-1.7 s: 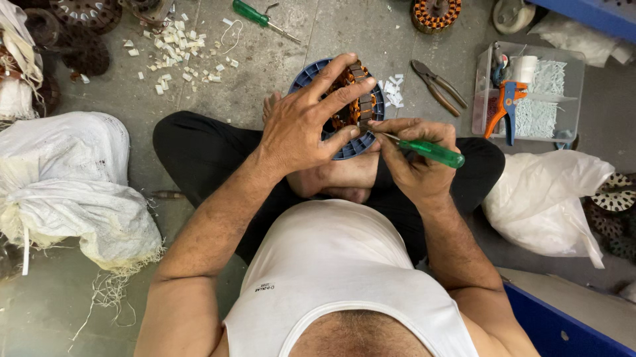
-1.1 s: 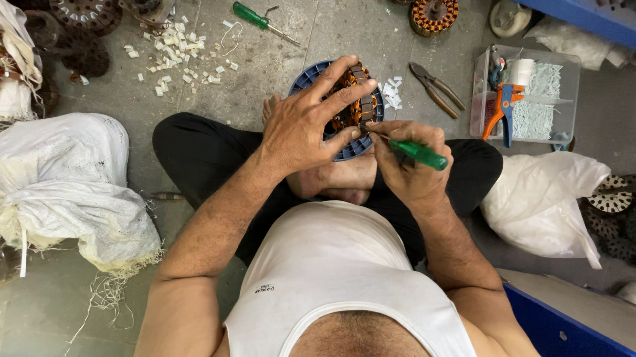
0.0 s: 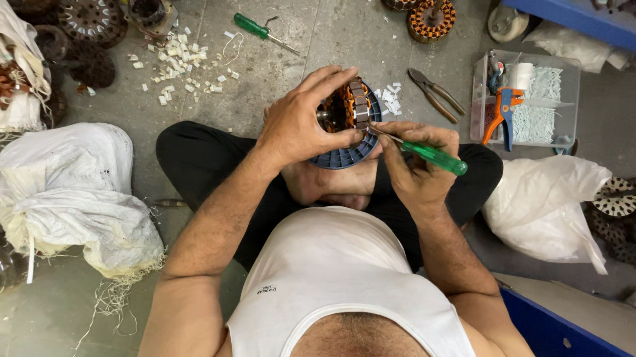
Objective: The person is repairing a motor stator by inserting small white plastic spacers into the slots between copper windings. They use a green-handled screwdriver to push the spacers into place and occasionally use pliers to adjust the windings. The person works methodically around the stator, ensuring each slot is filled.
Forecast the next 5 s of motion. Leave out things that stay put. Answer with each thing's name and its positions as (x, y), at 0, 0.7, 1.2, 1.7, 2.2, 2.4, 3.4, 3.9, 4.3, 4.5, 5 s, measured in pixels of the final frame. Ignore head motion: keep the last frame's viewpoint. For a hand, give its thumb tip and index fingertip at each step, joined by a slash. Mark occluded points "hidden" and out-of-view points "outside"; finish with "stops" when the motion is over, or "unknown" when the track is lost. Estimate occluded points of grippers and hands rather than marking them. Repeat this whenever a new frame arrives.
green-handled screwdriver: (419, 150) (408, 154) (426, 142) (426, 144) (416, 147) (413, 149) (427, 146) (424, 140) (428, 137) (420, 126) (418, 122)
left hand: (358, 142)/(354, 72) (360, 141)/(355, 70) (354, 151)/(351, 81) (344, 131)/(354, 83) (345, 130)/(355, 86) (346, 128)/(355, 85) (343, 125)/(352, 88) (345, 125)/(353, 84) (358, 142)/(350, 107) (357, 144)/(347, 117) (355, 144)/(347, 124)
right hand: (384, 140)/(412, 133) (378, 136)/(402, 137) (391, 136)/(425, 129) (388, 138)/(424, 130) (380, 135)/(413, 132) (379, 136)/(410, 133) (385, 132)/(415, 133) (380, 128)/(410, 128) (387, 127)/(420, 121) (381, 120)/(411, 112) (378, 117)/(406, 106)

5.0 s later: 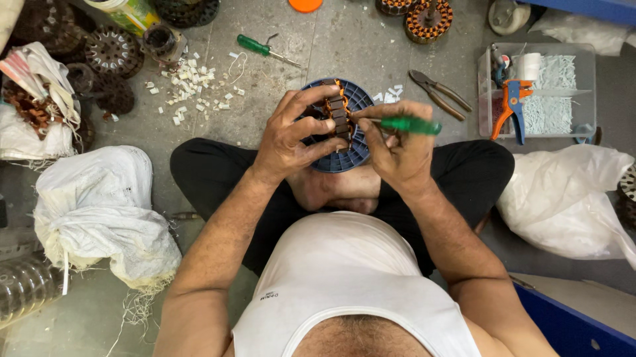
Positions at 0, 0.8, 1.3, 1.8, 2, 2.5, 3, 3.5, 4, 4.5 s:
green-handled screwdriver: (397, 123) (401, 114) (433, 84) (413, 91) (413, 90) (411, 97) (381, 112) stops
small white plastic spacer: hidden hidden hidden hidden hidden hidden (350, 191) (354, 170) (357, 149) (356, 119)
left hand: (345, 148)/(334, 129) (348, 148)/(338, 131) (348, 148)/(333, 119) (334, 135)/(312, 103) (322, 129)/(301, 106) (304, 129)/(289, 114) (345, 199)/(344, 181) (343, 202)/(338, 194) (342, 158)/(337, 142) (337, 129)/(337, 88)
right hand: (365, 121)/(389, 108) (367, 117)/(389, 102) (425, 112)/(435, 85) (399, 113)/(407, 103) (395, 111)/(402, 103) (405, 102)/(412, 98) (359, 197)/(360, 184) (349, 202)/(355, 189) (366, 153)/(366, 143) (361, 128)/(365, 114)

